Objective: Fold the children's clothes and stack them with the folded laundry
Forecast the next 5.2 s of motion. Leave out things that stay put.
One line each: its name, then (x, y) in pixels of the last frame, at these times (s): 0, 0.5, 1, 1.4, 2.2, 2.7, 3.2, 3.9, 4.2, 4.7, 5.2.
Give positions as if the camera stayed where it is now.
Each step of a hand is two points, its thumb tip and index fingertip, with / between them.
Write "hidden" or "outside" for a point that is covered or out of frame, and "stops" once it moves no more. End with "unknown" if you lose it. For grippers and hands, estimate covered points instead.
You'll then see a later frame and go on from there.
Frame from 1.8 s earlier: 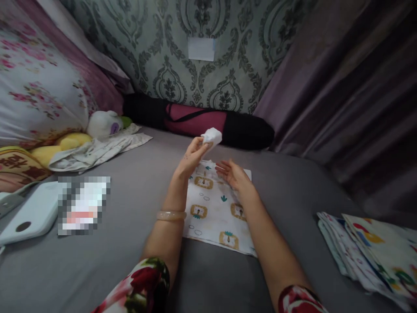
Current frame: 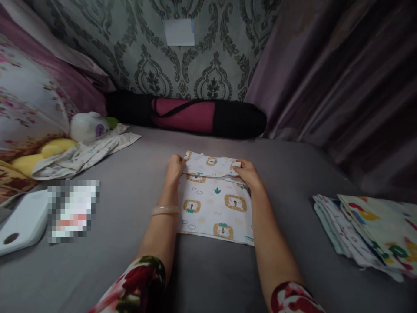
left hand: (185, 160)/(184, 162) (187, 159)/(185, 160) (183, 158)/(183, 159) (187, 154)/(187, 152) (200, 161)/(192, 155) (195, 159)/(188, 154) (192, 159)/(187, 153) (176, 192)/(176, 179) (178, 196)/(177, 182) (169, 214)/(171, 198) (161, 235)/(168, 233)
right hand: (233, 167)/(233, 161) (232, 168)/(233, 161) (232, 167)/(233, 162) (222, 164)/(222, 156) (211, 168)/(216, 159) (221, 166)/(227, 159) (228, 165)/(235, 159) (195, 183)/(196, 172) (199, 199)/(199, 185) (235, 260)/(226, 233) (260, 252)/(247, 243)

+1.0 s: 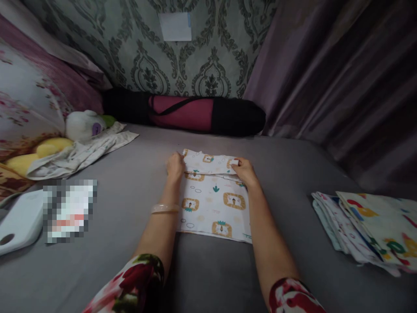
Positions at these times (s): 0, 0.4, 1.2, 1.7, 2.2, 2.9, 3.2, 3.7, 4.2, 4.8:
left hand: (182, 157)/(181, 157) (185, 152)/(186, 150) (199, 159)/(190, 153) (194, 157)/(186, 152) (190, 157)/(186, 152) (175, 190)/(175, 177) (177, 194)/(176, 181) (167, 213)/(170, 197) (159, 234)/(167, 232) (158, 223)/(163, 219)
right hand: (231, 165)/(232, 159) (220, 162)/(221, 154) (210, 166)/(215, 157) (220, 164)/(226, 157) (227, 163)/(234, 157) (193, 181)/(195, 170) (198, 197)/(198, 183) (233, 257)/(225, 230) (259, 249)/(246, 241) (262, 238)/(249, 230)

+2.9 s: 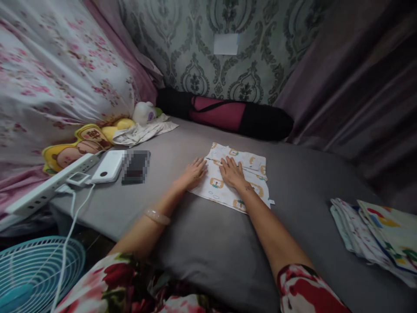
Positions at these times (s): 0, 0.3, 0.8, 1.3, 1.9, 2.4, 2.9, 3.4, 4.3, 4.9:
white lion-print baby shirt: (232, 178) (232, 178) (232, 178) (233, 181) (234, 178) (233, 179) (234, 180) (233, 179) (236, 178) (234, 170)
left hand: (205, 171)/(205, 162) (206, 174)/(205, 165) (198, 186)/(199, 176) (195, 195)/(198, 197) (195, 187)/(197, 187) (193, 190)/(199, 191) (192, 192)/(196, 192) (187, 190)/(196, 191) (201, 162)/(202, 163) (209, 153)/(209, 152)
right hand: (220, 167)/(221, 160) (223, 180)/(223, 170) (249, 226)/(243, 208) (272, 227)/(260, 220) (276, 219)/(265, 212) (268, 221)/(258, 214) (267, 220)/(259, 214) (271, 216)/(263, 210) (278, 186)/(275, 183) (267, 167)/(267, 166)

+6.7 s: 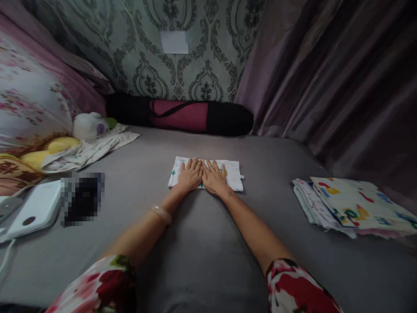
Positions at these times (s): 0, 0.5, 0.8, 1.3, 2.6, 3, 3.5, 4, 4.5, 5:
white lion-print baby shirt: (206, 174) (206, 174) (206, 174) (206, 174) (206, 175) (206, 174) (211, 160) (214, 180) stops
left hand: (202, 170)/(201, 161) (199, 169)/(195, 159) (195, 168)/(190, 159) (190, 168)/(184, 160) (194, 160)/(193, 158) (188, 162)/(191, 162) (189, 146)/(192, 143) (187, 186)/(194, 186) (205, 180)/(207, 176) (213, 179)/(213, 170)
right hand: (204, 173)/(202, 162) (209, 171)/(209, 162) (215, 171)/(216, 161) (222, 171)/(227, 162) (227, 163)/(224, 162) (229, 166)/(225, 164) (242, 155)/(239, 153) (250, 195)/(239, 193) (229, 183)/(222, 175) (215, 181)/(214, 170)

